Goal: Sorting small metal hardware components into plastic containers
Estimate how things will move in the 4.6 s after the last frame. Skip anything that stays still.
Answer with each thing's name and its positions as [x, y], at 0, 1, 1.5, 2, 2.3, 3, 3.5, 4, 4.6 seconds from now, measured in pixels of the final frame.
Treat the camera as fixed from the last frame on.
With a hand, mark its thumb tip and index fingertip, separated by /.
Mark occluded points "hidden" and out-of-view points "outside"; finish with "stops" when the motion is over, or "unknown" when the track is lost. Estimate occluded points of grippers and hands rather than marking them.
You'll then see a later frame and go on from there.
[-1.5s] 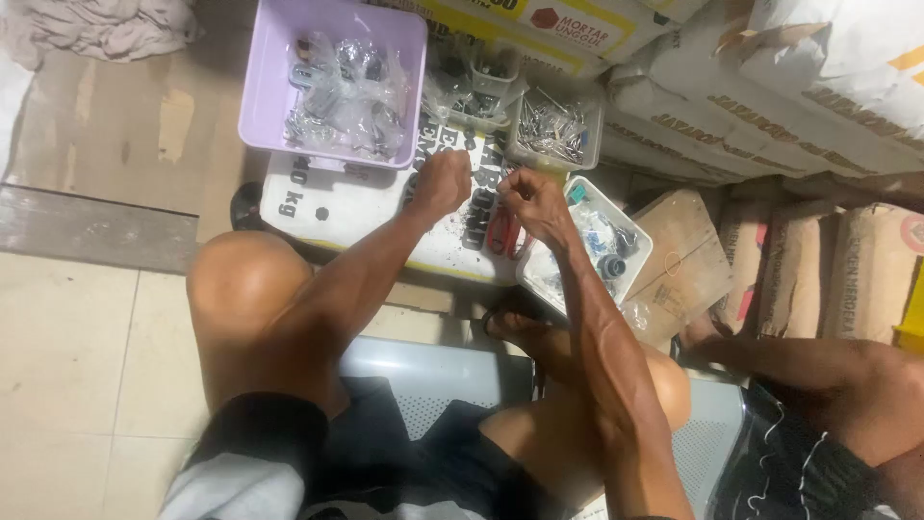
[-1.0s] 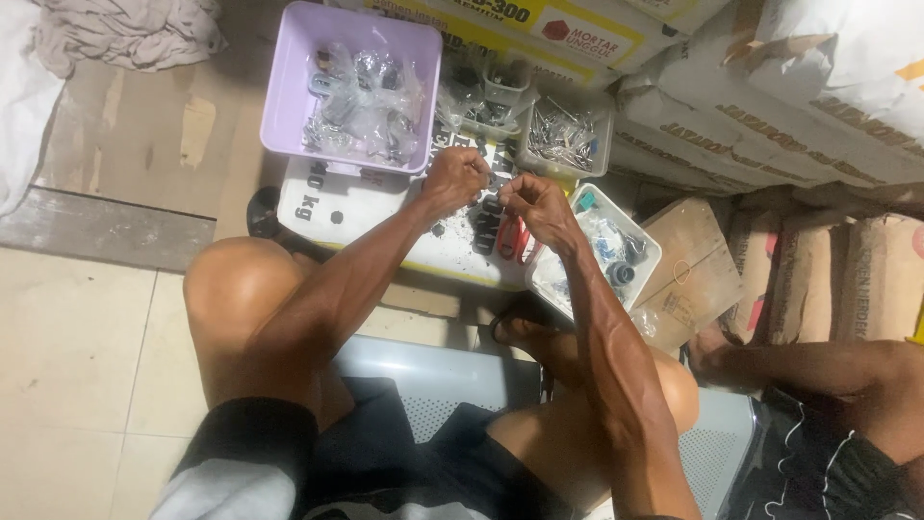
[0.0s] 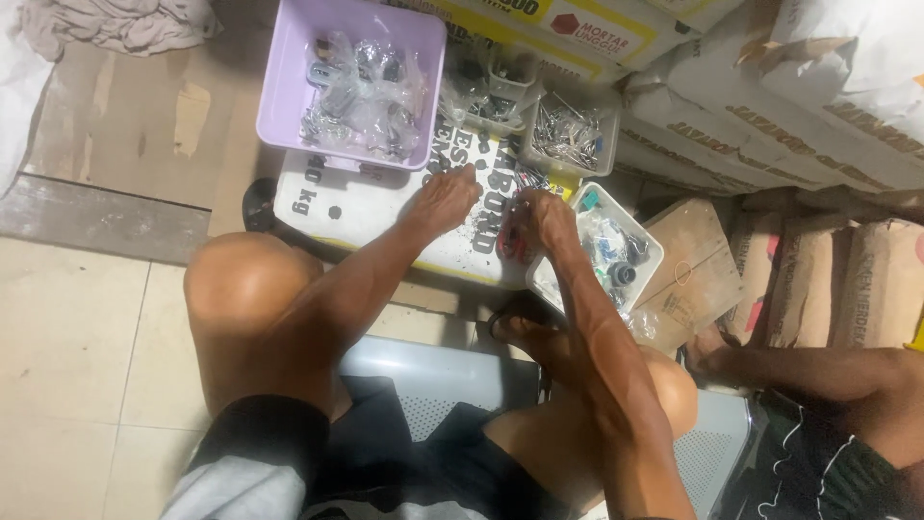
small bunch of silver screws: [487, 169] [476, 171] [498, 178] [509, 178] [502, 176] [486, 171] [475, 168] [475, 166] [492, 175]
left hand: [469, 193]/[463, 203] [483, 179]/[490, 178] [497, 184]/[504, 192] [511, 182]/[517, 179] [483, 183]/[487, 184] [479, 181]/[477, 185] [481, 169]/[485, 176] [483, 175]/[489, 174] [503, 183]/[504, 182]
right hand: [521, 217]/[514, 207] [502, 201]/[504, 203] [503, 195]/[501, 204] [512, 194]/[519, 184] [518, 246]/[523, 236] [554, 202]/[548, 213] [521, 200]/[523, 200] [509, 198]/[504, 196] [512, 201]/[510, 201]

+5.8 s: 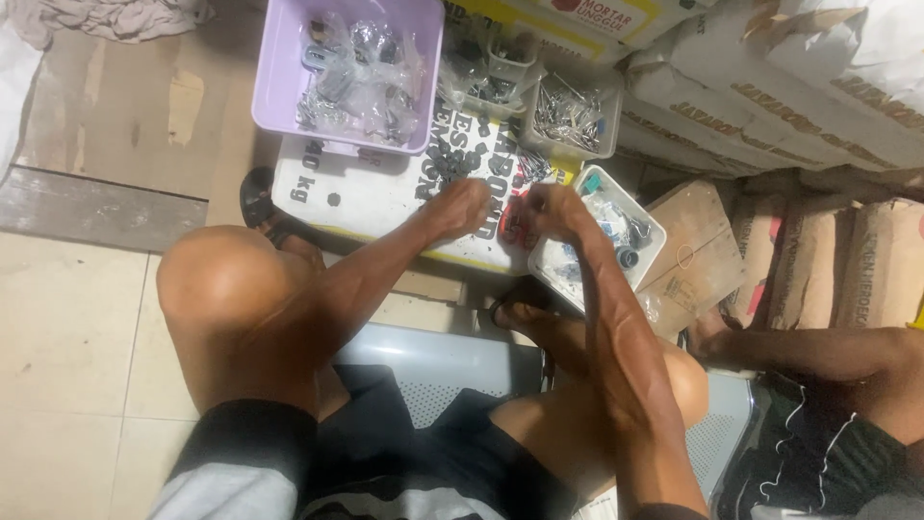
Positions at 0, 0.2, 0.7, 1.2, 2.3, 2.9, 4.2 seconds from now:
small bunch of silver screws: [502, 178] [503, 181] [512, 169] [522, 157] [488, 150] [488, 152] hidden
left hand: [482, 212]/[479, 217] [504, 190]/[500, 193] [495, 174]/[503, 170] [526, 160]/[529, 165] [495, 155]/[503, 149] [492, 160]/[500, 154] [467, 165]/[473, 167]
right hand: [526, 215]/[524, 214] [515, 201]/[512, 198] [522, 219]/[522, 216] [524, 175]/[518, 154] [528, 168]/[524, 149] [516, 179]/[512, 166] [529, 192]/[542, 191]

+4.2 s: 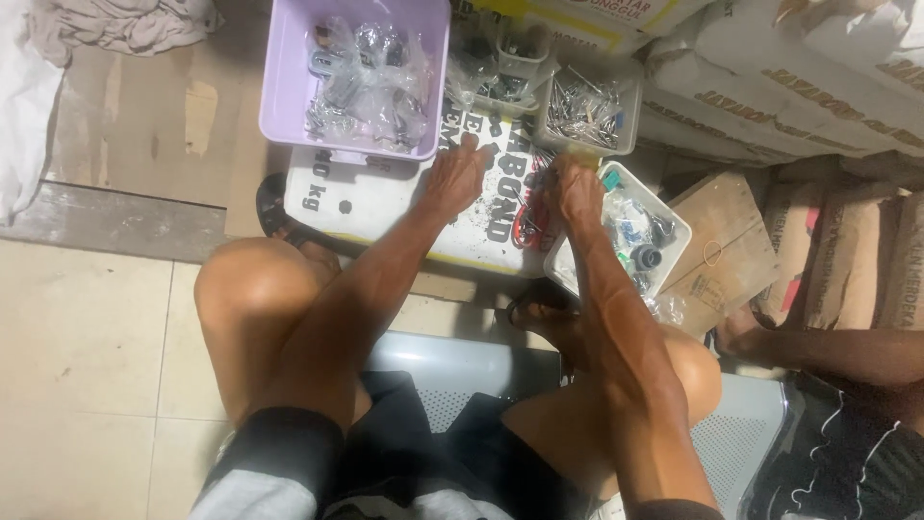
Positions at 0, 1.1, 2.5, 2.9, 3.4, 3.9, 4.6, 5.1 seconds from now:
small bunch of silver screws: hidden [495, 124] [508, 148] hidden hidden hidden [489, 147] [508, 167]
left hand: [475, 165]/[481, 166] [497, 134]/[508, 123] [512, 148]/[521, 144] [466, 174]/[469, 176] [480, 183]/[474, 195] [484, 171]/[482, 180] [500, 156]/[505, 150] [516, 172]/[521, 167]
right hand: [542, 189]/[555, 187] [568, 143]/[561, 146] [526, 167]/[525, 158] [542, 198]/[536, 180] [529, 189]/[533, 187] [539, 164]/[533, 159] [521, 171]/[519, 164] [528, 175]/[527, 170]

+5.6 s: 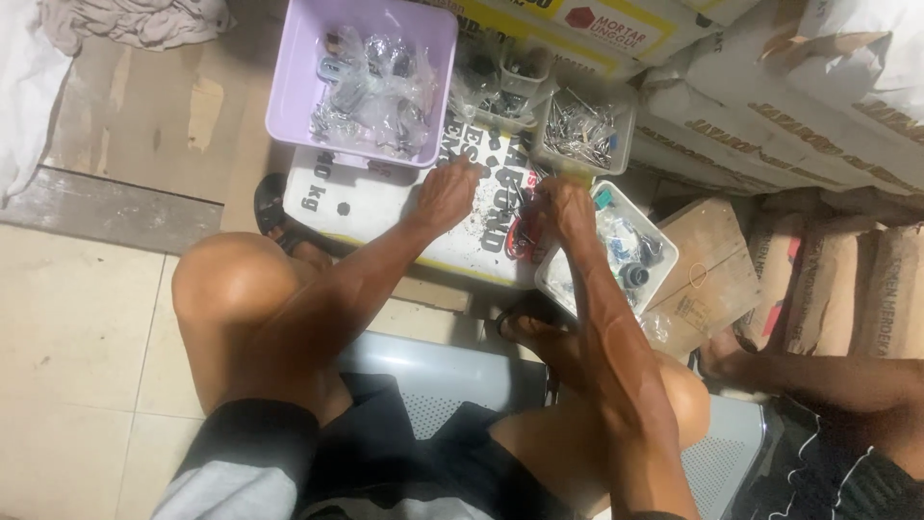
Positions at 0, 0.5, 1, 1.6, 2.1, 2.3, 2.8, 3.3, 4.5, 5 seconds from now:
small bunch of silver screws: [510, 178] [513, 174] [517, 170] [491, 158] [491, 154] [493, 157] [501, 161] [515, 181] hidden [493, 159]
left hand: [468, 181]/[474, 182] [483, 177]/[482, 180] [530, 178]/[527, 175] [499, 167]/[508, 167] [501, 161]/[506, 159] [501, 164]/[507, 161] [510, 168]/[516, 168] [514, 179]/[524, 180] [490, 168]/[488, 174] [500, 162]/[502, 166]
right hand: [544, 212]/[536, 195] [530, 190]/[529, 190] [533, 176]/[534, 165] [540, 223]/[536, 201] [526, 189]/[523, 179] [524, 192]/[521, 182] [523, 188]/[523, 181] [529, 193]/[525, 187] [554, 199]/[544, 195] [548, 202]/[543, 198]

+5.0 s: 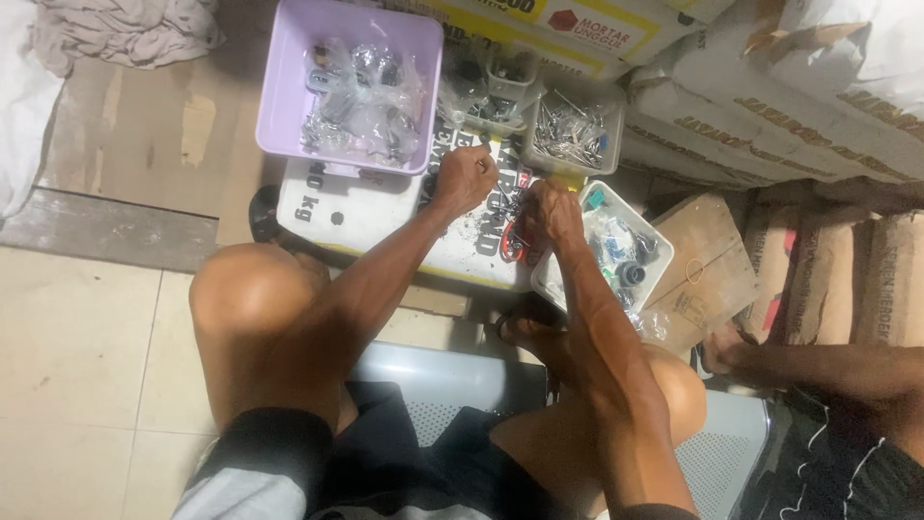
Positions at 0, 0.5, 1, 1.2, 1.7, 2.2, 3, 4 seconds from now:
left hand: [491, 166]/[493, 169] [484, 171]/[494, 170] [492, 170]/[498, 168] [505, 174]/[513, 172] [471, 169]/[472, 172] [470, 184]/[469, 186] [487, 171]/[493, 164] [491, 169]/[493, 164]
right hand: [540, 203]/[535, 199] [522, 205]/[526, 205] [514, 193]/[511, 189] [514, 188]/[512, 184] [507, 211]/[508, 206] [501, 207]/[510, 184] [510, 185]/[509, 181] [515, 179]/[509, 177]

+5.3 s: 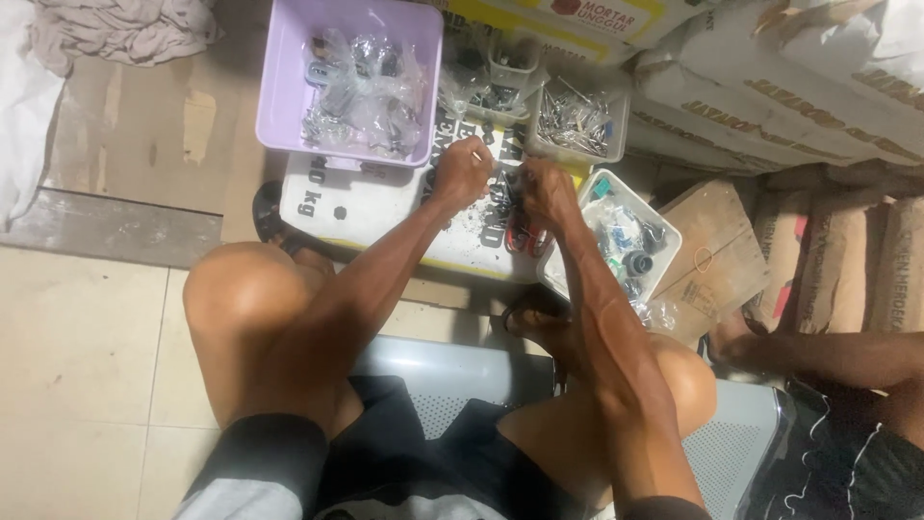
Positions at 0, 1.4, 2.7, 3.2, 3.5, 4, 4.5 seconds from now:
small bunch of silver screws: [478, 155] [482, 151] hidden hidden hidden [486, 155] [499, 143]
left hand: [489, 160]/[493, 164] [497, 151]/[498, 146] [481, 174]/[480, 183] [484, 171]/[481, 179] [487, 174]/[479, 185] [496, 155]/[494, 153] [507, 156]/[519, 138]
right hand: [523, 189]/[519, 181] [514, 171]/[512, 168] [544, 201]/[539, 190] [547, 194]/[544, 193] [552, 194]/[552, 201] [549, 196]/[549, 195] [543, 194]/[544, 197]

